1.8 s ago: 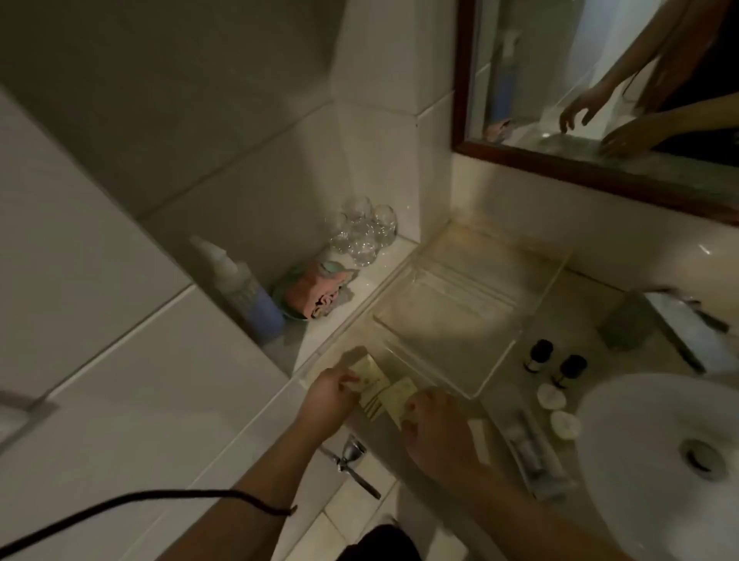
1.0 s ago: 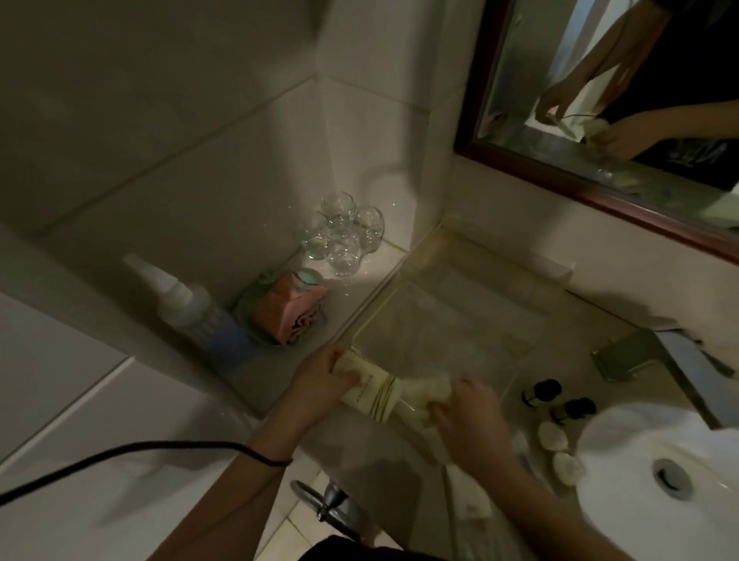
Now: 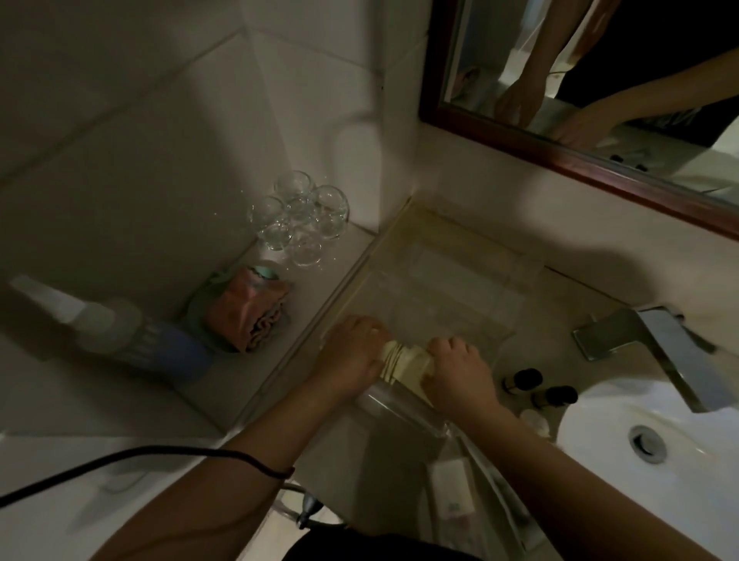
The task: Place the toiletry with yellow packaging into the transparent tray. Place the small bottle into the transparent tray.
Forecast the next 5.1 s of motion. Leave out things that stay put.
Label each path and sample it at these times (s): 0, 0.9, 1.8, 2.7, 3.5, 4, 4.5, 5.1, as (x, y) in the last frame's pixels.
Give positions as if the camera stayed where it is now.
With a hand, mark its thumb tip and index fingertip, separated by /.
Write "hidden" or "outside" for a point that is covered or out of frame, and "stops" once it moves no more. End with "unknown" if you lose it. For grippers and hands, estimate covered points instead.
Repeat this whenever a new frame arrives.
small yellow toiletry packet: (415, 370) (417, 377) (435, 389) stops
small dark bottle with white label: (522, 381) (522, 381) (522, 381) (514, 373) (406, 327) (412, 340) (414, 343) (420, 347)
small dark bottle with white label: (554, 397) (554, 397) (554, 397) (564, 392) (457, 349) (441, 357) (442, 360) (457, 370)
left hand: (381, 361)/(387, 335) (387, 366)/(400, 341) (528, 405)/(526, 358) (521, 375)/(518, 365) (408, 336)/(414, 328) (412, 338)/(418, 333) (421, 344)/(423, 336) (439, 359)/(446, 332)
right hand: (424, 371)/(429, 344) (429, 387)/(430, 354) (582, 417)/(588, 398) (554, 399)/(569, 398) (455, 355)/(460, 345) (451, 356)/(455, 356) (454, 356)/(456, 355) (514, 358)/(511, 351)

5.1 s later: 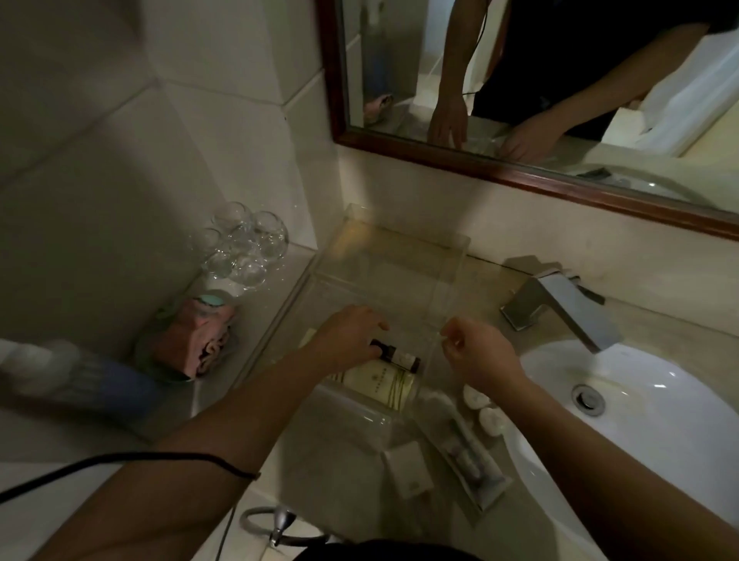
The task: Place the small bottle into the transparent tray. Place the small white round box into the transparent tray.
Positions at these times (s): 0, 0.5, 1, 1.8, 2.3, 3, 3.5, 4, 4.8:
small dark bottle with white label: (372, 348) (355, 336) stops
small white round box: (475, 396) (475, 395) (472, 401) (417, 326) (394, 328) stops
small white round box: (493, 420) (494, 419) (492, 421) (463, 353) (413, 336) stops
left hand: (381, 351)/(385, 326) (460, 391)/(467, 373) (470, 403)/(482, 392) (417, 337)/(421, 315) (393, 322)/(392, 315) (382, 321)/(383, 316) (395, 323)/(389, 318) (376, 332)/(378, 334) (361, 333)/(370, 330)
right hand: (445, 337)/(442, 332) (487, 418)/(501, 407) (487, 421)/(497, 409) (455, 363)/(460, 338) (408, 344)/(407, 322) (412, 340)/(413, 325) (413, 339)/(417, 327) (398, 351)/(410, 344) (402, 349)/(407, 344)

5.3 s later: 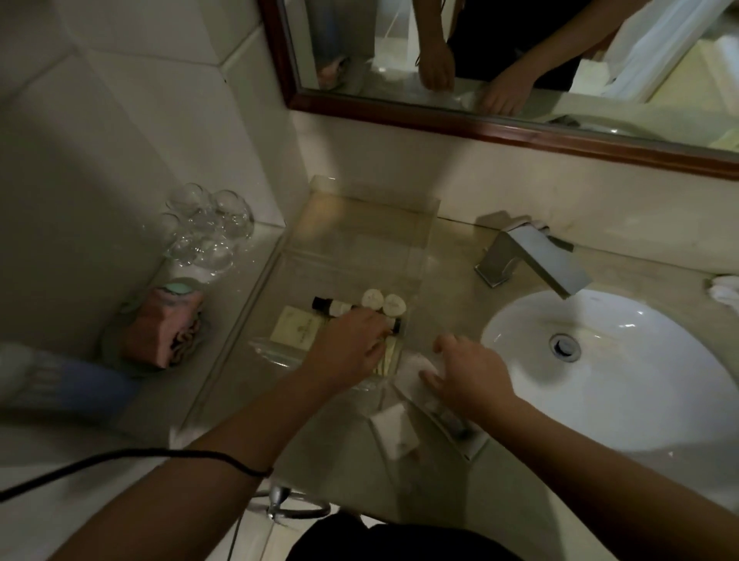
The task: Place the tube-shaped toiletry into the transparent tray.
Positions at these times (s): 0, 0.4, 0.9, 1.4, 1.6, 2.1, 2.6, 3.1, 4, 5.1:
tube toiletry in translucent wrapper: (442, 411) (447, 401) (452, 385) (405, 341) (404, 326) (385, 300) (346, 287) (327, 287) (326, 293) (318, 287)
small white translucent sachet: (397, 438) (406, 452) (410, 447) (334, 353) (345, 349) (330, 323) (287, 290) (267, 290) (264, 300) (301, 331)
left hand: (384, 344)/(386, 330) (409, 446)/(411, 404) (398, 435)/(395, 405) (311, 344)/(325, 323) (336, 339)/(339, 326) (323, 308)/(324, 303) (269, 267)/(275, 268) (242, 268)/(250, 270) (241, 281)/(248, 284) (291, 305)/(310, 295)
right hand: (420, 366)/(434, 351) (439, 397)/(453, 393) (445, 368)/(456, 386) (408, 319)/(400, 329) (407, 307)/(402, 322) (390, 294)/(388, 291) (363, 253)/(352, 270) (334, 278)/(316, 272) (369, 294)/(367, 292) (337, 321)/(329, 295)

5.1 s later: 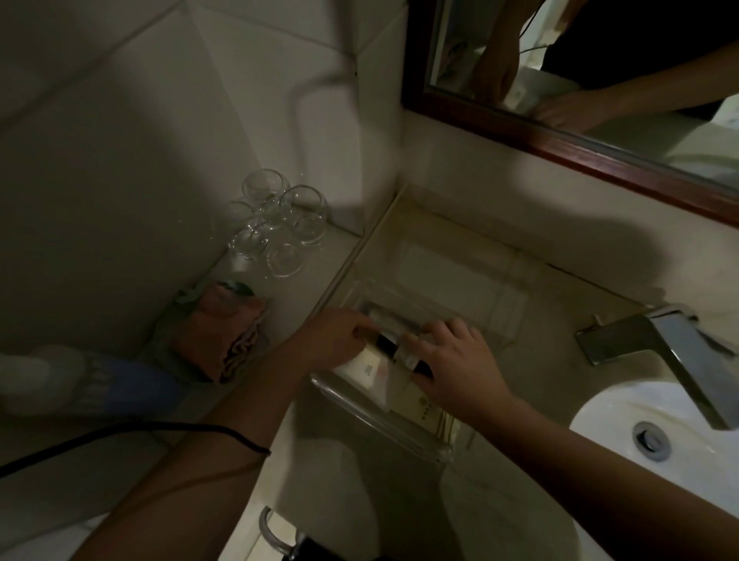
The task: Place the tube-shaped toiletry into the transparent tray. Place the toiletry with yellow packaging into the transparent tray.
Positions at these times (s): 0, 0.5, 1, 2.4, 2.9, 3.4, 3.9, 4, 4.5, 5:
small white translucent sachet: (364, 369) (373, 370) (365, 361) (406, 334) (412, 329) (426, 335) stops
left hand: (359, 339)/(380, 328) (368, 336)/(394, 326) (365, 329)/(380, 320) (398, 307)/(390, 290) (396, 332)/(402, 325) (412, 338)/(412, 337) (634, 552)/(632, 538) outside outside outside
right hand: (409, 371)/(403, 335) (407, 363)/(415, 349) (408, 362)/(417, 349) (433, 330)/(448, 316) (424, 350)/(433, 336) (451, 360)/(455, 346) outside outside outside outside

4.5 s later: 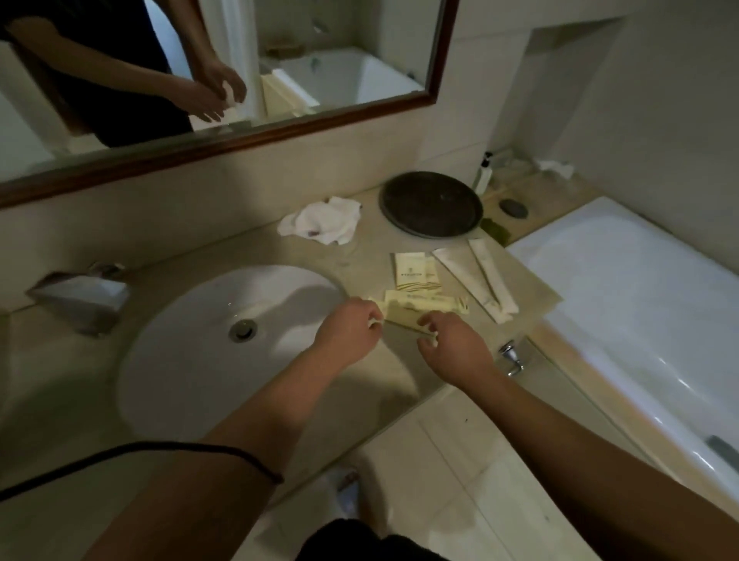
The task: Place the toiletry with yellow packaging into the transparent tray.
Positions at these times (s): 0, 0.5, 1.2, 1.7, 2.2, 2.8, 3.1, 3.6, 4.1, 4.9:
small yellow toiletry packet: (410, 270) (410, 270) (414, 264) (375, 248) (108, 412) outside outside outside outside outside
small yellow toiletry packet: (432, 273) (432, 273) (429, 266) (389, 250) (151, 378) outside outside outside outside outside
left hand: (377, 324)/(381, 319) (407, 293)/(408, 286) (423, 267)/(407, 263) (380, 246)/(374, 243) (78, 418)/(80, 411) outside outside outside outside outside
right hand: (418, 339)/(420, 322) (451, 294)/(453, 285) (429, 269)/(424, 271) (398, 256)/(398, 249) (147, 380)/(147, 388) outside outside outside outside outside

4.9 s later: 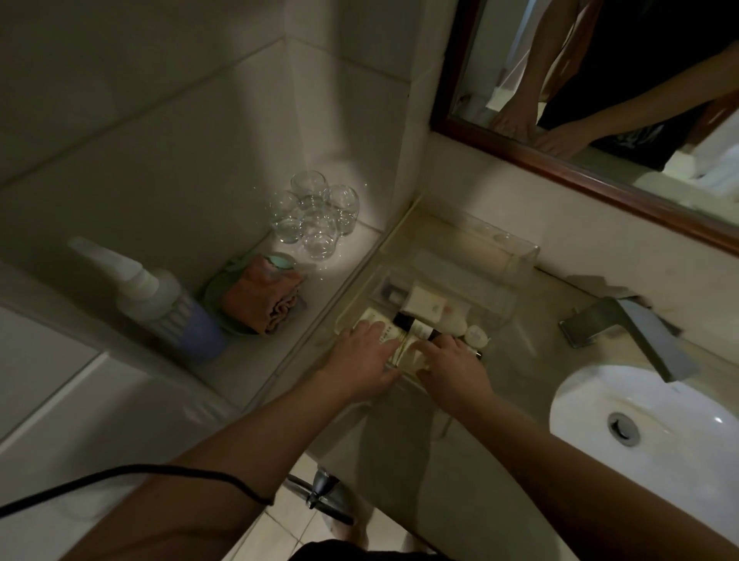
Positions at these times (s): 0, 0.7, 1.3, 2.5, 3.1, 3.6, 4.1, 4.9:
small yellow toiletry packet: (415, 356) (431, 365) (431, 365) (431, 365) (431, 365) (431, 365) hidden hidden
long yellow toiletry packet: outside outside outside outside outside (556, 550) (471, 408) (406, 361)
long yellow toiletry packet: outside outside outside outside outside (550, 489) (486, 387) (418, 342)
left hand: (399, 369)/(397, 335) (553, 443)/(552, 409) outside outside outside (529, 537)/(517, 530) (449, 393)/(436, 396) (376, 334)/(367, 312)
right hand: (418, 370)/(415, 343) (593, 476)/(596, 440) outside outside outside (612, 554)/(616, 542) (530, 409)/(528, 400) (440, 329)/(430, 323)

